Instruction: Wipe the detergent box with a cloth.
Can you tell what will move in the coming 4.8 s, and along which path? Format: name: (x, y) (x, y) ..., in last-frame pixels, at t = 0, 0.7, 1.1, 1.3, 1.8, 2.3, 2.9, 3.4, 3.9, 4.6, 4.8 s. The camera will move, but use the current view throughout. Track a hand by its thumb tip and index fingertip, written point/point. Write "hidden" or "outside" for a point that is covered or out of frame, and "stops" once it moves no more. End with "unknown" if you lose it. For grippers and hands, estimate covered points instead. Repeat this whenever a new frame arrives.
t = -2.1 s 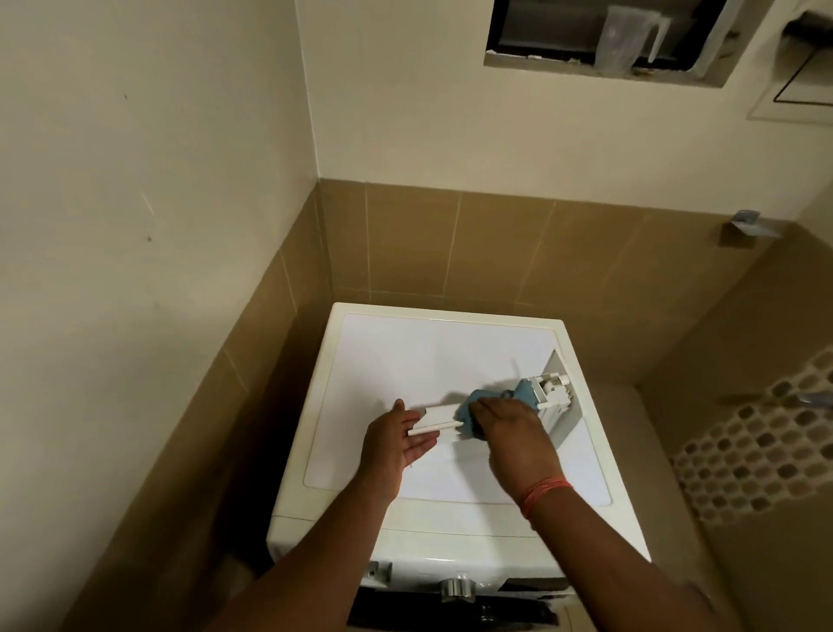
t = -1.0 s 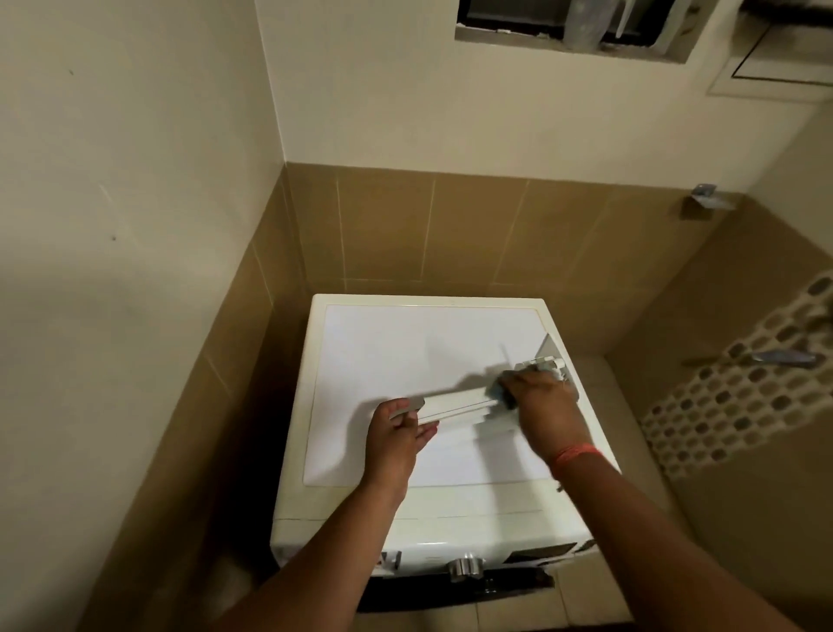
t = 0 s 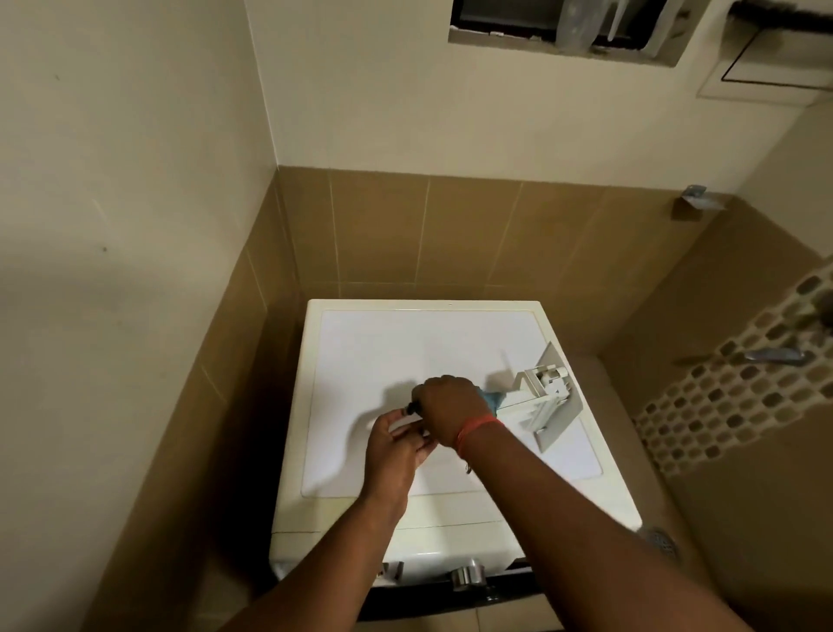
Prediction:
white detergent drawer: (489, 413) (489, 418) (496, 418) (492, 422) (488, 421) (487, 426) (509, 424) (488, 436) (486, 434) (478, 435) (476, 431)
blue cloth: (456, 400) (488, 393) (445, 401) (500, 393) (522, 389) (535, 396) (598, 436) (573, 446) (474, 433) (424, 460) (496, 456)
left hand: (423, 434)/(416, 410) (422, 435)/(412, 412) (425, 435)/(414, 409) (425, 433)/(421, 411) (416, 429)/(415, 404) (416, 426)/(417, 399) (420, 449)/(426, 416) (428, 484)/(430, 449) (432, 473)/(427, 400) (414, 452)/(423, 405) (429, 478)/(424, 409)
right hand: (428, 406)/(420, 400) (483, 392)/(487, 398) (448, 403)/(445, 403) (499, 390)/(506, 388) (532, 388)/(524, 386) (548, 401)/(517, 374) (602, 434)/(589, 406) (583, 442)/(569, 422) (495, 458)/(477, 428) (430, 490)/(422, 461) (507, 485)/(501, 457)

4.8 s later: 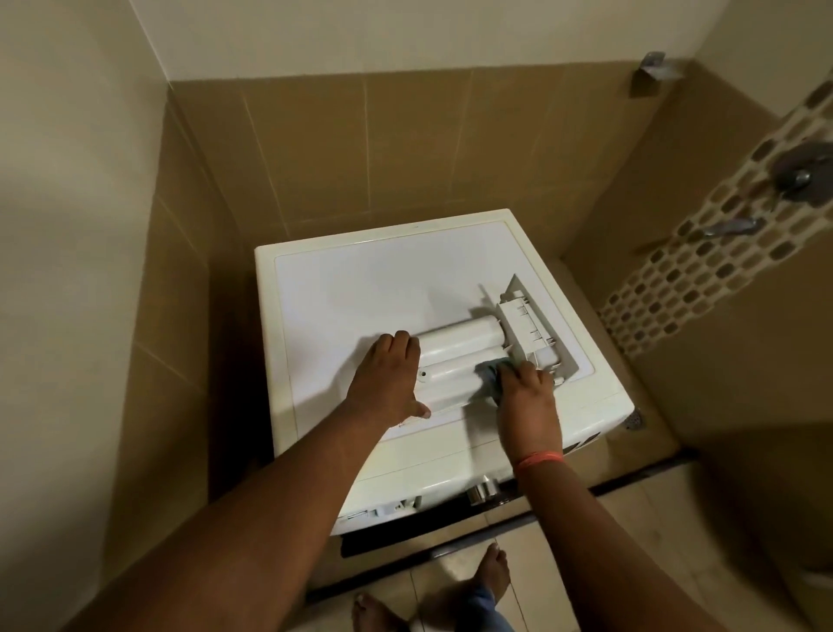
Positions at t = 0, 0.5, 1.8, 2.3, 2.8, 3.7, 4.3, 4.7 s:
white detergent drawer: (471, 357) (472, 354) (479, 349) (471, 350) (469, 353) (476, 340) (471, 347) (474, 353)
blue cloth: (495, 378) (481, 379) (425, 368) (486, 325) (478, 341) (404, 353) (393, 347) (413, 346)
left hand: (432, 414)/(413, 345) (435, 412)/(413, 342) (417, 399)/(413, 344) (424, 421)/(430, 358) (443, 404)/(446, 360) (451, 419)/(450, 359) (491, 436)/(472, 371) (496, 448)/(472, 374)
right hand: (510, 403)/(500, 378) (502, 413)/(487, 371) (430, 403)/(421, 384) (502, 339)/(481, 313) (484, 324)/(473, 317) (409, 344)/(388, 345) (400, 346)/(381, 339) (423, 352)/(404, 337)

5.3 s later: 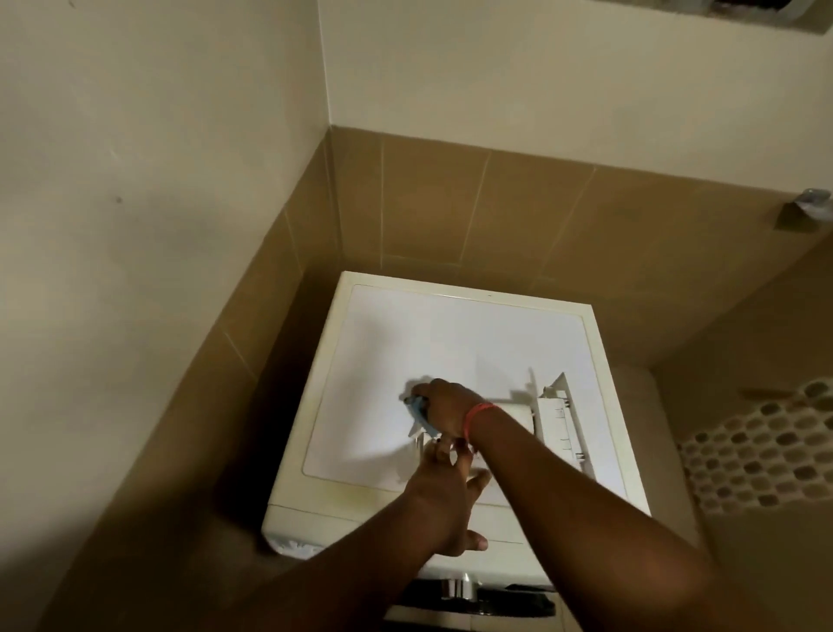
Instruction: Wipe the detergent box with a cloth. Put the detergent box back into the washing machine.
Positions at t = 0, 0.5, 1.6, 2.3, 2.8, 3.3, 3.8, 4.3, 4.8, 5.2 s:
white detergent drawer: (502, 434) (504, 428) (511, 435) (509, 437) (512, 436) (524, 445) (513, 444) (513, 404) (395, 498) outside
blue cloth: (422, 412) (434, 410) (545, 392) (554, 386) (590, 541) (592, 470) (608, 480) stops
left hand: (481, 536)/(487, 463) (476, 529)/(490, 461) (495, 483)/(510, 409) (489, 473)/(501, 398) (490, 474)/(502, 397) (586, 427)/(563, 438) (611, 437)/(569, 417) (540, 399)/(521, 385) (373, 542)/(342, 470) outside/(188, 608)
right hand: (427, 408)/(418, 408) (448, 410)/(439, 409) (557, 411)/(548, 394) (587, 417)/(567, 392) (618, 551)/(585, 528) (611, 486)/(594, 480) (587, 460)/(570, 456) (571, 435)/(582, 405) (431, 564)/(445, 509) outside

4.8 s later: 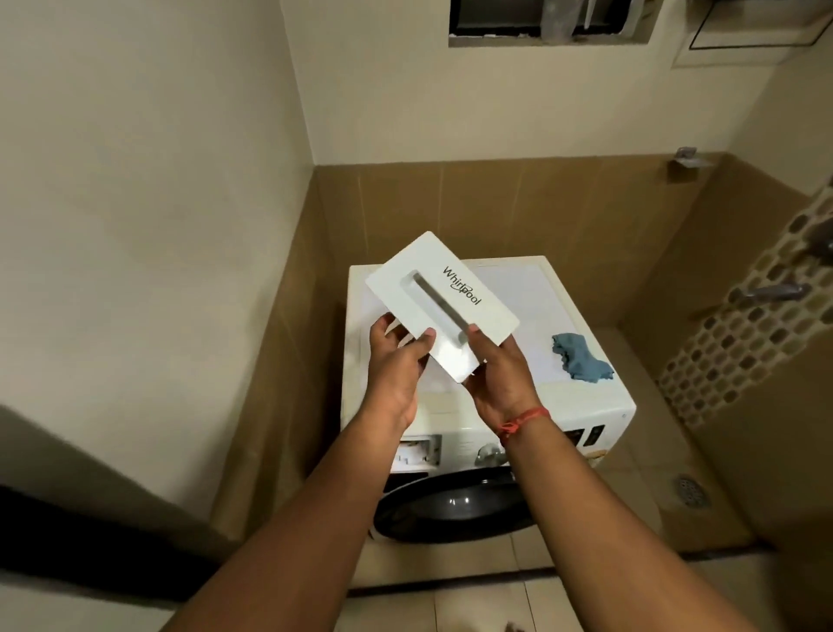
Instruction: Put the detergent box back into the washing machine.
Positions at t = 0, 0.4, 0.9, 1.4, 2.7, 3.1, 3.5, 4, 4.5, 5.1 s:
white detergent drawer: (440, 310) (422, 392) (420, 502) (420, 569) (398, 518) (395, 494) (395, 485) (400, 476) (395, 448) (395, 453)
left hand: (433, 337)/(405, 314) (304, 410)/(333, 405) (358, 529)/(388, 537) (370, 619)/(392, 615) (354, 549)/(361, 550) (374, 533)/(361, 515) (372, 523)/(361, 527) (380, 503)/(357, 473) (376, 443)/(357, 391) (337, 446)/(357, 463)
right hand: (468, 331)/(468, 310) (466, 425)/(466, 393) (480, 515)/(463, 490) (471, 607)/(470, 559) (434, 557)/(436, 521) (423, 528)/(424, 501) (420, 522)/(431, 533) (425, 501)/(437, 471) (423, 444)/(428, 382) (430, 436)/(420, 454)

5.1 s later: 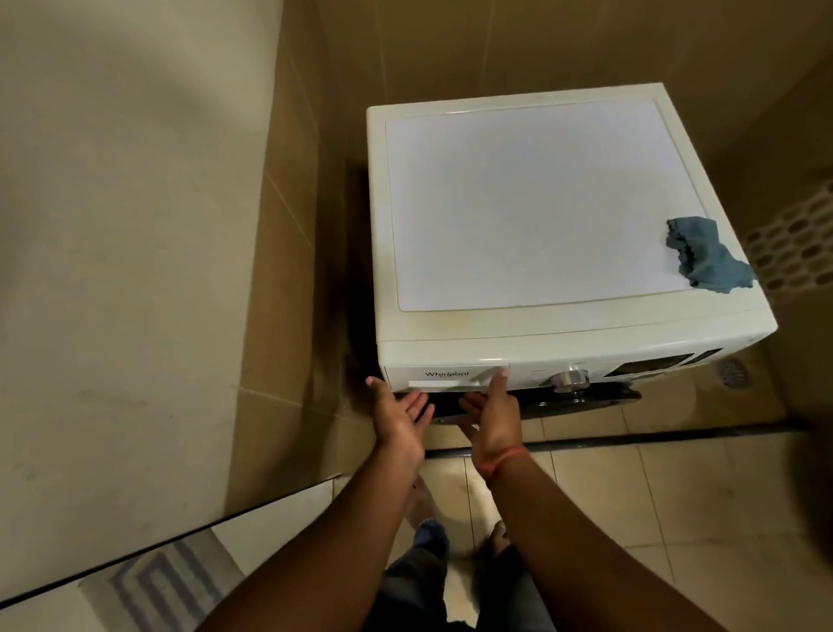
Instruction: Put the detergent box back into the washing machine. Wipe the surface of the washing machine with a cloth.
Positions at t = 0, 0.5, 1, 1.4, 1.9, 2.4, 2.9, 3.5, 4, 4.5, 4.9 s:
white detergent drawer: (445, 377) (449, 394) (452, 424) (455, 434) (445, 376) stops
blue cloth: (707, 255) (707, 255) (707, 255) (707, 255) (707, 255) (707, 255) (707, 255) (694, 238) (683, 244) (656, 233) (663, 217)
left hand: (375, 377)/(400, 388) (394, 385)/(417, 389) (407, 454)/(401, 468) (427, 496)/(396, 427) (404, 372)/(393, 292) (461, 332)/(444, 271) (561, 279)/(547, 228) (664, 260)/(648, 256) (691, 206)/(691, 213) (661, 176)/(648, 177) (630, 226)/(617, 236)
right hand: (498, 370)/(479, 383) (492, 384)/(461, 393) (503, 468)/(501, 481) (518, 505)/(529, 431) (491, 375)/(497, 291) (481, 341)/(513, 278) (663, 276)/(685, 244) (717, 252)/(713, 238) (741, 192)/(685, 205) (694, 199)/(670, 199) (704, 238)/(677, 199)

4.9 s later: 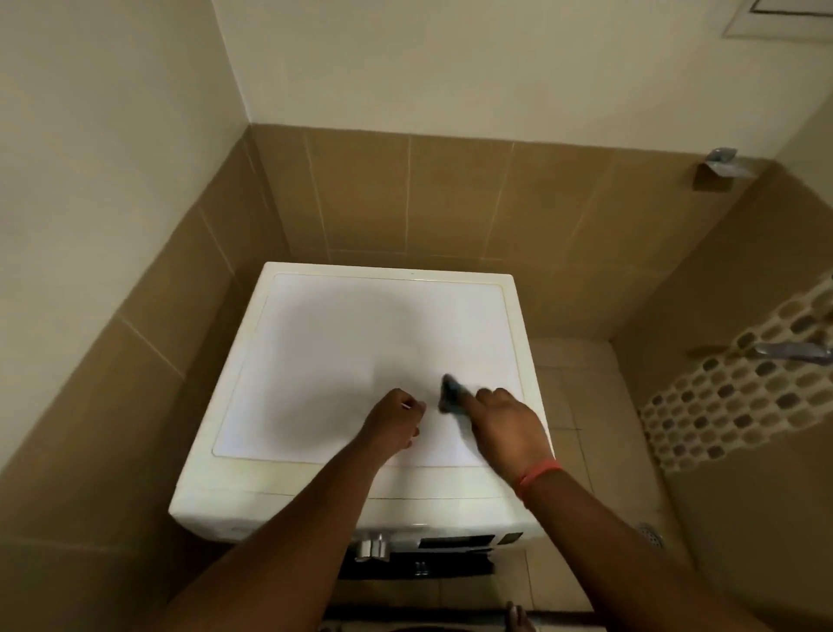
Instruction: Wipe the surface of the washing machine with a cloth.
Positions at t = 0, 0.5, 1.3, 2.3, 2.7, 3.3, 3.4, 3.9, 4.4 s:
blue cloth: (456, 396) (503, 474) (519, 435) (512, 439) (499, 406) (509, 380) (499, 355) (503, 332) (493, 292)
left hand: (422, 402)/(416, 408) (416, 464)/(403, 456) (415, 496)/(406, 489) (412, 451)/(392, 444) (444, 405)/(406, 407) (480, 397)/(432, 403) (483, 396)/(435, 401) (485, 381)/(439, 381) (486, 362)/(441, 361)
right hand: (479, 422)/(450, 386) (502, 498)/(486, 466) (510, 472)/(486, 442) (506, 483)/(479, 453) (511, 438)/(478, 427) (537, 412)/(505, 409) (518, 380)/(490, 376) (515, 358)/(487, 349) (497, 309)/(472, 300)

